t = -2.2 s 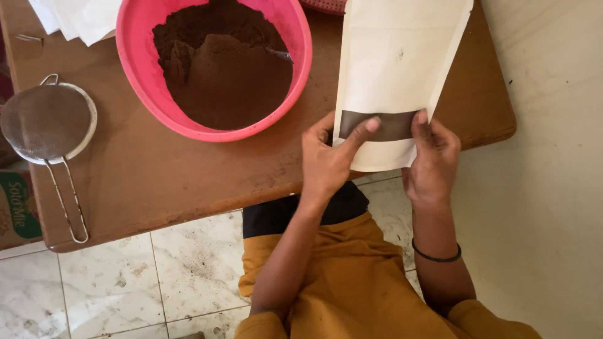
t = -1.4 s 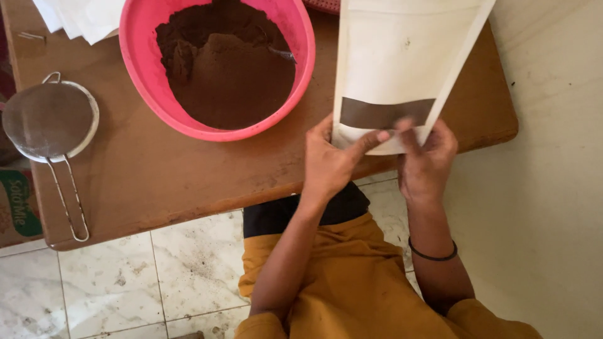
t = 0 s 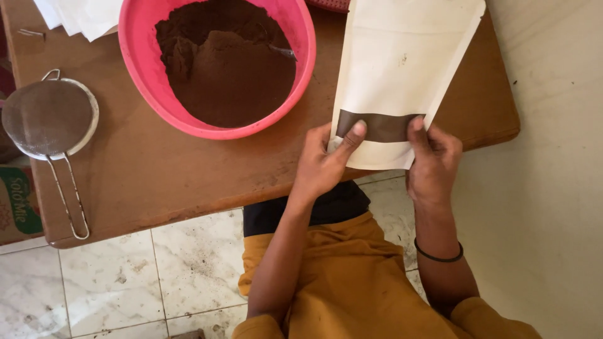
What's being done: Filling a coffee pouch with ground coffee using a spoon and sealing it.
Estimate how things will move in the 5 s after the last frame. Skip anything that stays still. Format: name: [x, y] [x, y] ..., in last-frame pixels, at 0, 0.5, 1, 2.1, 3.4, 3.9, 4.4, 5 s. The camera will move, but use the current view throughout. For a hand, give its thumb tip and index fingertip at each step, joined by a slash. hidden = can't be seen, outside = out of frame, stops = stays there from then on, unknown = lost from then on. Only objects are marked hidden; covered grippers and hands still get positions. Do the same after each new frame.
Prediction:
white coffee pouch with window: [399, 77] [387, 87] [379, 104] [374, 149] [368, 161] [366, 158] [367, 156] [371, 152]
left hand: [362, 129]/[353, 151] [355, 123]/[347, 150] [364, 129]/[351, 145] [371, 129]/[355, 151] [377, 138]/[365, 138] [366, 133]/[357, 137] [361, 130]/[351, 129] [353, 125]/[343, 127]
right hand: [415, 122]/[405, 131] [410, 119]/[404, 131] [400, 126]/[400, 127] [387, 127]/[392, 142] [380, 137]/[389, 137] [379, 131]/[392, 128] [387, 129]/[400, 122] [395, 123]/[407, 121]

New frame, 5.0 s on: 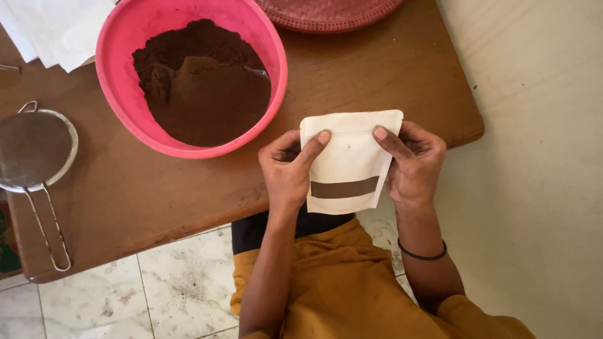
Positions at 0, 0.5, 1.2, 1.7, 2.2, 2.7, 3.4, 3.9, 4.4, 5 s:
white coffee pouch with window: [349, 160] [349, 154] [360, 141] [361, 144] [358, 116] [368, 91] [363, 70] [337, 76] [361, 82] [365, 89]
left hand: [329, 136]/[320, 138] [316, 131]/[310, 133] [343, 136]/[337, 141] [343, 140]/[338, 145] [359, 150]/[337, 127] [362, 156]/[342, 129] [319, 126]/[304, 103] [333, 128]/[330, 109] [371, 156]/[351, 138] [373, 156]/[349, 144]
right hand: [369, 131]/[380, 129] [389, 127]/[394, 134] [388, 126]/[387, 136] [444, 87]/[420, 113] [379, 128]/[380, 132] [363, 132]/[368, 137] [391, 131]/[388, 130] [361, 166]/[345, 156] [369, 141]/[390, 129] [366, 143]/[375, 132]

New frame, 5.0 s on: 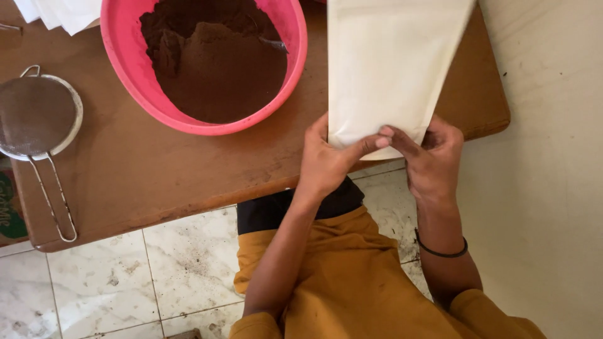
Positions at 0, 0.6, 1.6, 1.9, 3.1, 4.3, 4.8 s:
white coffee pouch with window: [389, 68] [380, 86] [372, 125] [369, 138] [371, 161] [372, 154] [420, 177]
left hand: [393, 142]/[367, 127] [389, 145]/[370, 142] [383, 138]/[361, 143] [382, 127]/[357, 139] [381, 136]/[366, 141] [344, 126]/[336, 126] [367, 125]/[371, 116]
right hand: [384, 128]/[395, 116] [377, 137]/[393, 118] [379, 136]/[392, 126] [374, 134]/[397, 114] [382, 136]/[394, 132] [414, 122]/[424, 123] [466, 140]/[449, 137]

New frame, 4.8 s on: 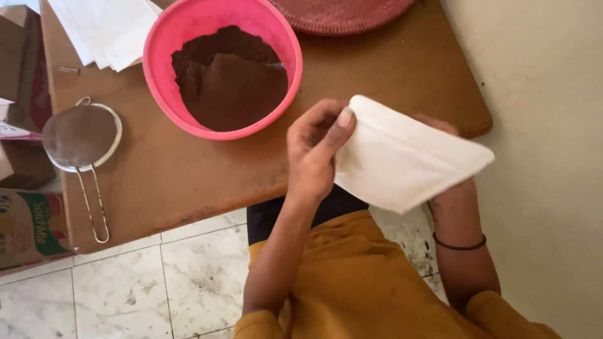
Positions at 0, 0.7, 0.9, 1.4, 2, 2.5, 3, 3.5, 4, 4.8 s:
white coffee pouch with window: [400, 158] [413, 32] outside outside outside outside stops
white paper coffee pouch: [121, 26] [121, 26] [121, 26] [121, 26] [121, 26] [121, 26] [121, 26] outside outside [119, 151]
left hand: [350, 114]/[354, 109] [316, 50]/[314, 17] [272, 28]/[284, 19] [276, 48]/[284, 40] [264, 50]/[270, 43] [187, 42]/[183, 28] [111, 25]/[88, 14] [118, 35]/[84, 40] [89, 52]/[29, 41] [212, 160]/[56, 145]
right hand: [445, 132]/[430, 131] [449, 71]/[442, 61] outside outside outside outside outside [125, 18]/[143, 24] [82, 9]/outside [207, 145]/[201, 138]

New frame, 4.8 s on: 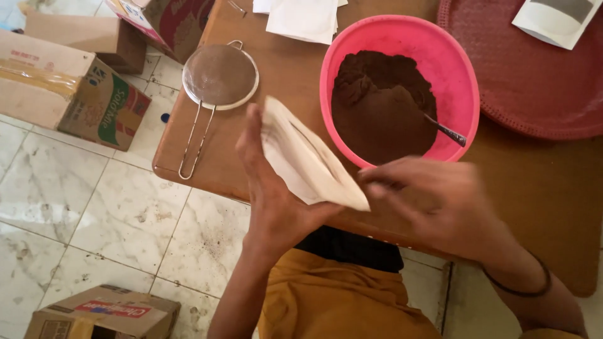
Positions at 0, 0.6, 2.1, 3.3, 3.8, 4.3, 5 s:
white paper coffee pouch: [306, 160] [325, 165] [329, 157] [320, 159] [331, 142] [331, 156] [332, 164]
metal spoon: [444, 129] [444, 129] hidden [444, 130] [443, 93] [463, 88] [467, 105]
left hand: [354, 198]/[248, 116] [357, 177]/[306, 129] [239, 152]/[246, 148] [347, 180]/[331, 129] [361, 173]/[334, 107] [366, 188]/[348, 125] [365, 196]/[357, 130]
right hand: [373, 192]/[365, 179] [375, 177]/[383, 164] [399, 165]/[395, 159] [446, 149]/[465, 141] [446, 90]/[446, 88] [483, 99]/[479, 99] [477, 93]/[469, 100]

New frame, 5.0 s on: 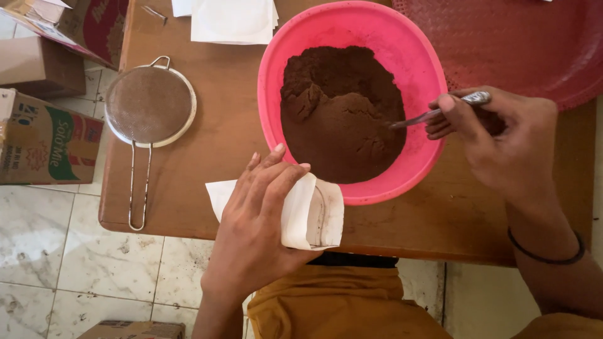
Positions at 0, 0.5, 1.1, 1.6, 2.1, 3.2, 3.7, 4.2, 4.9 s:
white paper coffee pouch: [285, 209] [277, 209] [257, 168] [277, 135] [290, 132] [302, 127] [333, 125] [335, 114] [236, 184]
metal spoon: [432, 114] [416, 111] [435, 96] [454, 96] [453, 96] [450, 86] [440, 90] [426, 90] [270, 214]
left hand: [330, 235]/[304, 170] [317, 242]/[291, 169] [322, 191]/[301, 104] [333, 170]/[334, 68] [347, 169]/[353, 70] [354, 167]/[361, 64] [364, 172]/[375, 61] [348, 159]/[343, 43] [292, 197]/[172, 147]
right hand: [440, 98]/[434, 105] [427, 94]/[419, 96] [481, 58]/[475, 75] [510, 51]/[491, 67] [490, 52]/[481, 69] [482, 42]/[473, 63] [458, 51]/[449, 78] [450, 61]/[440, 74] [366, 283]/[319, 244]

